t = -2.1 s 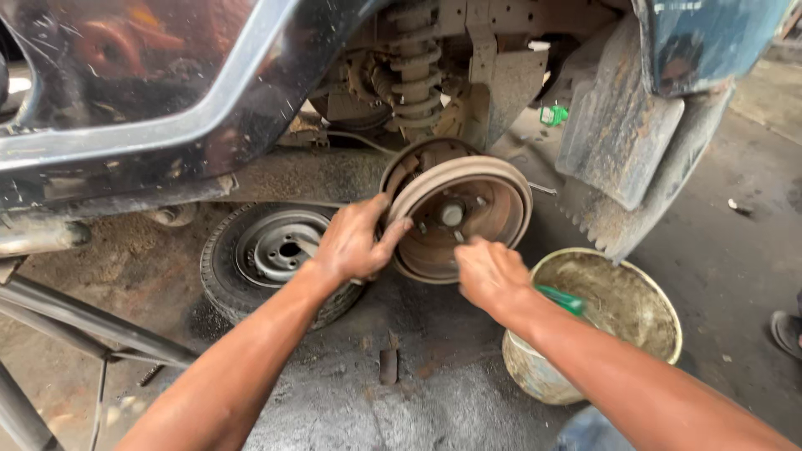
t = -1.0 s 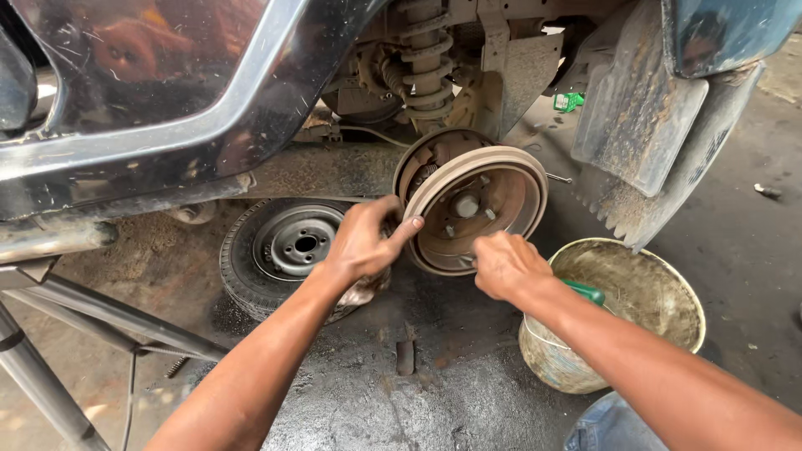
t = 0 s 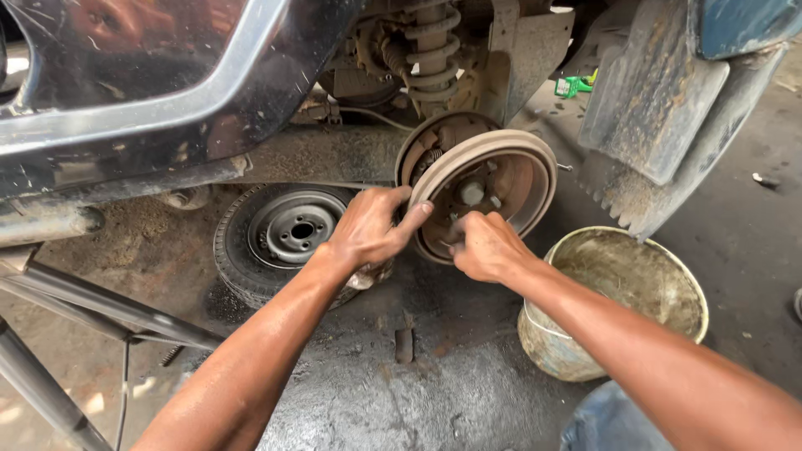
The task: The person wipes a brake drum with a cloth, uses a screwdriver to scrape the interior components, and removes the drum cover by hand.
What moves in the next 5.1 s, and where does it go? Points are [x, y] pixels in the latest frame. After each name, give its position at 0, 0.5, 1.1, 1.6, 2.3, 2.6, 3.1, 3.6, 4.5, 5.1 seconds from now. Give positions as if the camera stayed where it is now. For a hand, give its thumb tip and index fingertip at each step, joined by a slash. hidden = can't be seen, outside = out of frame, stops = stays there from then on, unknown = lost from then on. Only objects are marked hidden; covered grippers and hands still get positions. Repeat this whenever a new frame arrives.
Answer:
dirty white cloth: [368, 276] [378, 302] [373, 272] [366, 314] [369, 311] [374, 320] [398, 334] [367, 277] [367, 295] [334, 316]
left hand: [428, 209]/[411, 209] [426, 234]/[414, 223] [420, 204]/[406, 203] [419, 244]/[412, 237] [418, 243]/[406, 239] [419, 246]/[414, 234] [426, 260]/[423, 262] [422, 213]/[410, 199] [419, 238]/[413, 214] [404, 268]/[355, 263]
right hand: [459, 249]/[457, 241] [483, 259]/[480, 247] [471, 262]/[463, 250] [463, 257]/[454, 244] [437, 235]/[432, 226] [437, 228]/[435, 222] [434, 238]/[432, 238] [443, 242]/[440, 235] [470, 260]/[468, 252] [482, 246]/[479, 243]

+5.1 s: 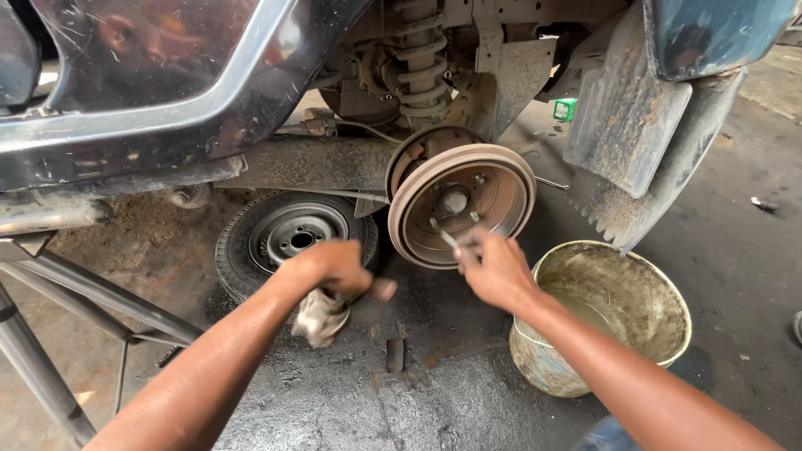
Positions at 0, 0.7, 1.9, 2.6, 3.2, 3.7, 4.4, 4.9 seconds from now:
dirty white cloth: [321, 316] [423, 307] [450, 198] [458, 194] [496, 187] [465, 221] [424, 219] [431, 235]
green-handled screwdriver: [489, 267] [499, 334] [505, 430] stops
left hand: [388, 271]/[343, 267] [436, 300]/[427, 289] [406, 224]/[398, 203] [397, 223]/[391, 205] [411, 211]/[396, 208] [408, 212]/[391, 211] [405, 214]/[393, 202] [404, 216]/[395, 199]
right hand: [460, 250]/[458, 248] [441, 304]/[433, 300] [435, 210]/[429, 211] [465, 198]/[458, 198] [487, 220]/[474, 200] [480, 218]/[486, 199] [437, 269]/[415, 256] [416, 254]/[416, 252]

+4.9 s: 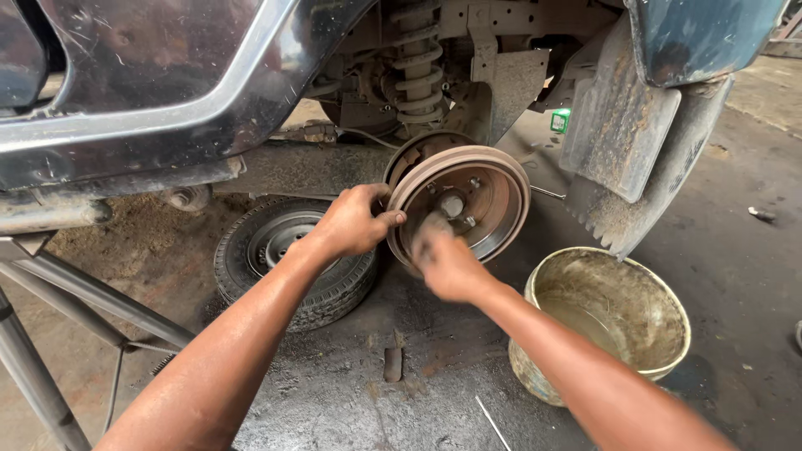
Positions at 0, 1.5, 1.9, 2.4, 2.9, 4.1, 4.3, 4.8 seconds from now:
rusty brake drum: [459, 210] [468, 207] [474, 215] [465, 256] [455, 266] [415, 293] [381, 312] [291, 338]
dirty white cloth: [430, 236] [374, 269] [353, 265] [343, 294] [334, 322] [288, 344] [281, 348] [281, 326]
left hand: [404, 216]/[395, 201] [429, 213]/[401, 182] [426, 228]/[408, 211] [386, 278]/[385, 256] [368, 277]/[373, 266] [335, 308]/[337, 289] [327, 308]/[321, 288] [288, 301]/[283, 289]
right hand: [414, 253]/[415, 252] [511, 220]/[525, 196] [524, 227]/[544, 197] [525, 284]/[539, 262] [516, 296]/[532, 274] [474, 327]/[475, 299] [440, 338]/[433, 297] [407, 341]/[410, 318]

